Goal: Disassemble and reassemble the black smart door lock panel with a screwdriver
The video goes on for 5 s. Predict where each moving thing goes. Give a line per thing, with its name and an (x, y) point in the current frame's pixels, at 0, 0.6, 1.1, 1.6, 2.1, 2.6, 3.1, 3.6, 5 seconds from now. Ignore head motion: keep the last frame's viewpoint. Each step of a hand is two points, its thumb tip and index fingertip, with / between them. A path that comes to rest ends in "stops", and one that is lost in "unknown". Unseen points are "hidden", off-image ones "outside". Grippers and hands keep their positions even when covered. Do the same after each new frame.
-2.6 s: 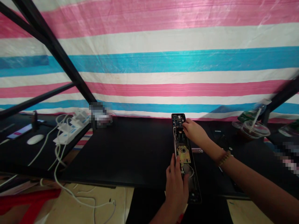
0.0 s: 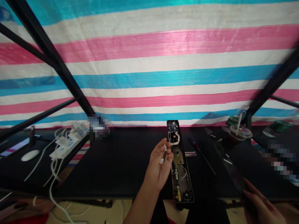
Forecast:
black metal lock back plate: (232, 171) hidden hidden (189, 168) (179, 159) (177, 157) (177, 156) (180, 160) (180, 160)
screwdriver with purple and red handle: (200, 151) (200, 151) (200, 151) (200, 151) (200, 151) (200, 151) (200, 151) (201, 152) (220, 175)
white lock cable: (168, 145) (177, 143) (187, 151) (183, 154) (184, 163) stops
left hand: (166, 147)/(164, 142) (176, 137)/(174, 138) (181, 155)/(188, 150) (178, 156)/(185, 155) (172, 164)/(169, 155) (173, 164)/(169, 153) (173, 158)/(169, 148) (152, 161)/(153, 157) (173, 173)/(171, 173)

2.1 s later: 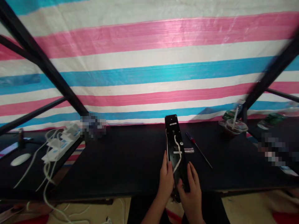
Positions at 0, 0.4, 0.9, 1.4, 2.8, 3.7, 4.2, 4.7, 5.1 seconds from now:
screwdriver with purple and red handle: (197, 147) (197, 147) (197, 147) (197, 147) (219, 172) hidden hidden (225, 178) (208, 177)
left hand: (169, 160)/(166, 151) (170, 160)/(166, 149) (171, 155)/(166, 145) (149, 158)/(151, 154) (170, 170)/(169, 170) (175, 180)/(172, 181) (174, 186)/(169, 189) (177, 195)/(177, 199) (177, 190)/(175, 191)
right hand: (181, 179)/(188, 165) (180, 179)/(182, 162) (177, 180)/(181, 160) (199, 144)/(202, 141) (222, 176)/(216, 168) unknown

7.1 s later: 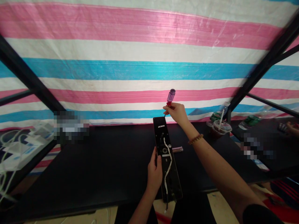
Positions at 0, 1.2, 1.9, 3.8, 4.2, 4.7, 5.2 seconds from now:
screwdriver with purple and red handle: (169, 105) (172, 108) (199, 117) hidden (226, 162) (221, 160) (185, 111)
left hand: (158, 155)/(156, 147) (159, 155)/(156, 147) (152, 143)/(149, 137) (163, 187)/(166, 188) (170, 189)/(176, 185) (165, 164)/(163, 147) (157, 123)/(155, 122)
right hand: (163, 107)/(165, 109) (166, 109)/(167, 113) (190, 116)/(187, 121) unknown

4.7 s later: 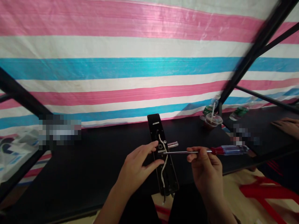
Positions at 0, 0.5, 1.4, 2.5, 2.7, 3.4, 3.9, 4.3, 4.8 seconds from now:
screwdriver with purple and red handle: (210, 151) (177, 107) (170, 104) (167, 102) (167, 102) (163, 101) (163, 102) (165, 102) (162, 102)
left hand: (159, 160)/(157, 143) (152, 121)/(149, 119) stops
right hand: (202, 150)/(196, 150) (171, 107)/(168, 110) (164, 105)/(163, 108) (161, 105)/(162, 109) (160, 105)/(161, 109) (154, 107)/(158, 108) (155, 107)/(158, 106) (157, 106)/(159, 106) (155, 106)/(158, 109)

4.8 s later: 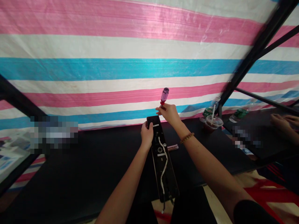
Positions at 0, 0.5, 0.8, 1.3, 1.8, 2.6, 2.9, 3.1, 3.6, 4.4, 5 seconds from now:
screwdriver with purple and red handle: (162, 104) (191, 122) (194, 182) (172, 182) (171, 195) (167, 190) (168, 190) (169, 187) (192, 175) (212, 210) (192, 212)
left hand: (152, 122)/(150, 121) (152, 122)/(148, 119) (168, 195)/(171, 182) (167, 195)/(174, 194) (166, 197)/(168, 189) (163, 195)/(165, 182) (161, 192)/(165, 183) (163, 190)/(166, 184) (126, 166)/(129, 161) (151, 166)/(147, 162) (148, 160)/(147, 155)
right hand: (155, 107)/(158, 111) (182, 124)/(177, 130) (186, 178)/(181, 178) (172, 195)/(168, 191) (169, 200)/(166, 198) (169, 194)/(164, 187) (169, 193)/(165, 187) (169, 192)/(166, 187) (188, 178)/(182, 174) (196, 200)/(186, 192) (181, 206)/(173, 198)

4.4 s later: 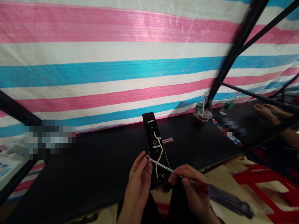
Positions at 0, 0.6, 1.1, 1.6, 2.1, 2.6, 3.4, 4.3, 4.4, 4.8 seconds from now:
screwdriver with purple and red handle: (196, 184) (182, 189) (188, 185) (179, 187) (175, 144) (166, 140) (162, 136) (150, 129) (149, 127) (157, 125)
left hand: (147, 159)/(143, 155) (145, 154)/(143, 149) (144, 156)/(140, 152) (143, 154)/(141, 148) (137, 147)/(137, 143) (150, 142)/(147, 137) (150, 142)/(147, 136) (150, 141)/(147, 137) stops
right hand: (184, 179)/(176, 174) (173, 186)/(166, 180) (179, 182)/(171, 177) (168, 184)/(162, 175) (167, 143)/(164, 142) (160, 140)/(158, 140) (156, 138)/(153, 140) (144, 135)/(145, 134) (145, 134)/(144, 133) (149, 132)/(151, 132)

